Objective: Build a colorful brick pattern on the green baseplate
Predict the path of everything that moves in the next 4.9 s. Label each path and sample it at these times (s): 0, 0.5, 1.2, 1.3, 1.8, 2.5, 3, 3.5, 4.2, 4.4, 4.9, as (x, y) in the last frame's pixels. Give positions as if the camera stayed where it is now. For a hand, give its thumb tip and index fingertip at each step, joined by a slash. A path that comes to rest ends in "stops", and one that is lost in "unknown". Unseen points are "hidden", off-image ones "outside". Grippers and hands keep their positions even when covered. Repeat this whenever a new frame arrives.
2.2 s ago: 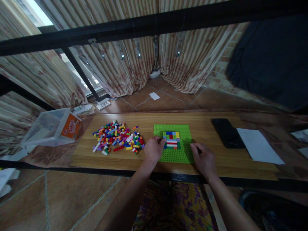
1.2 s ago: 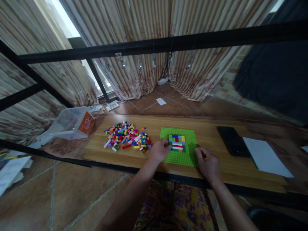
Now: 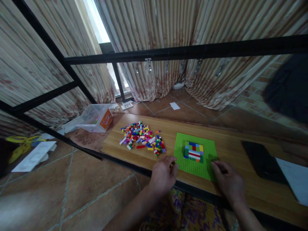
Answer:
left hand: (176, 165)/(178, 161) (165, 146)/(164, 145) (180, 147)/(180, 145) (189, 151)/(188, 148) (206, 157)/(207, 153) (207, 158)/(205, 157) (204, 157)/(204, 154) (199, 162)/(203, 153) (198, 165)/(201, 155) (199, 165)/(201, 155) (191, 164)/(194, 150)
right hand: (213, 164)/(214, 165) (215, 163)/(214, 164) (216, 162)/(213, 164) (216, 162)/(213, 163) (218, 162)/(214, 163) (217, 162)/(213, 163) (217, 162)/(214, 162) (209, 160)/(201, 154) (206, 162)/(201, 155) (205, 162)/(201, 155) (211, 165)/(204, 156)

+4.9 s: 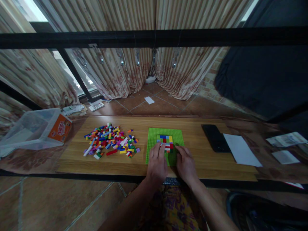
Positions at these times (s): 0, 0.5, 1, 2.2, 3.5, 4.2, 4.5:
small lavender brick: (138, 150) (138, 150) (138, 150) (157, 159) (171, 149) (170, 150) (170, 152)
left hand: (164, 158)/(164, 144) (157, 158)/(155, 144) (157, 161)/(153, 146) (125, 166)/(125, 156) (128, 165)/(128, 156) (130, 161)/(127, 152) (132, 159)/(130, 153)
right hand: (180, 154)/(174, 147) (176, 155)/(172, 148) (178, 156)/(175, 150) (158, 160)/(155, 158) (171, 146)/(174, 145) (170, 147)/(172, 146) (175, 147)/(174, 146)

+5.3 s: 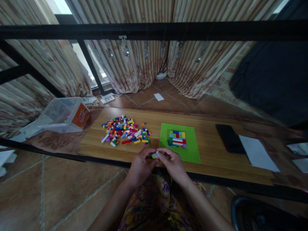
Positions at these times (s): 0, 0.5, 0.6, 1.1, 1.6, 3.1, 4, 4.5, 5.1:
small lime green brick: (154, 156) (153, 156) (153, 156) (153, 158) (152, 158) (141, 151) (134, 149) stops
left hand: (158, 159)/(158, 153) (158, 158)/(159, 159) (158, 158)/(159, 160) (158, 160)/(159, 162) (155, 159)/(156, 160) (145, 152)/(143, 149) (135, 151)/(135, 147) (132, 152)/(135, 146) (103, 143)/(104, 139)
right hand: (158, 154)/(156, 151) (157, 155)/(155, 154) (157, 155)/(155, 154) (156, 156)/(154, 156) (155, 154)/(153, 155) (145, 150)/(143, 151) (156, 148)/(153, 147) (146, 150)/(143, 150) (150, 156)/(147, 158)

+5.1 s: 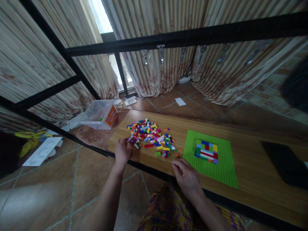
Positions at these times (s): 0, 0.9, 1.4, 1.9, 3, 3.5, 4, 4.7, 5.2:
long white brick: (130, 139) (186, 168) (206, 170) (210, 156) (211, 156) (210, 156) (211, 159) stops
left hand: (128, 143)/(129, 139) (180, 169)/(186, 169) (197, 169)/(201, 171) (195, 156)/(198, 153) (200, 153)/(197, 147) (196, 154)/(199, 148) (187, 161)/(191, 153) (153, 147)/(155, 144) (155, 144)/(156, 143)
right hand: (174, 165)/(170, 166) (187, 172)/(182, 164) (208, 174)/(203, 170) (215, 161)/(211, 159) (217, 157)/(215, 157) (221, 158)/(216, 156) (211, 159)/(212, 151) (203, 160)/(207, 152) (203, 160)/(207, 152)

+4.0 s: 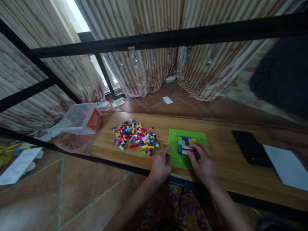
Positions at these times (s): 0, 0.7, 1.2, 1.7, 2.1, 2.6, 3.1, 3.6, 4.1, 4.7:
green baseplate with brick pattern: (188, 149) (188, 149) (188, 149) (188, 149) (188, 149) (188, 149) (188, 149) (188, 149) (198, 153) (188, 157)
left hand: (169, 157)/(172, 149) (138, 147)/(140, 145) (140, 144)/(141, 143) (178, 154)/(179, 154) (180, 152)/(180, 154) (180, 152)/(179, 152) (178, 151)/(179, 153) (178, 156)/(179, 148) (184, 152)/(189, 146) (177, 148)/(179, 139)
right hand: (190, 152)/(191, 145) (183, 154)/(187, 146) (184, 154)/(187, 146) (190, 155)/(190, 145) (192, 157)/(189, 146) (186, 151)/(190, 144) (186, 150)/(189, 144) (192, 147)/(193, 139) (202, 147)/(200, 142) (201, 156)/(200, 152)

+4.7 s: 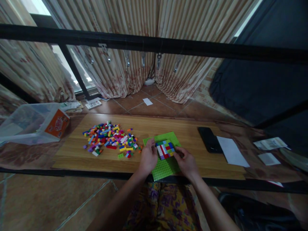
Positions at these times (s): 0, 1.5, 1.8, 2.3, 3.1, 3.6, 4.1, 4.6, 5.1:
green baseplate with brick pattern: (164, 154) (164, 145) stops
long red brick: (111, 147) (111, 147) (111, 147) (112, 149) (131, 142) (161, 133) stops
left hand: (154, 148)/(156, 138) (160, 143)/(158, 132) (144, 150)/(144, 142) (107, 151)/(111, 146) (128, 145)/(130, 143) (158, 133)/(162, 132) stops
right hand: (174, 152)/(174, 148) (169, 138)/(168, 134) (169, 138)/(169, 135) (169, 138)/(169, 135) (169, 137)/(168, 134) (169, 136)/(167, 133) (167, 131)/(165, 133) stops

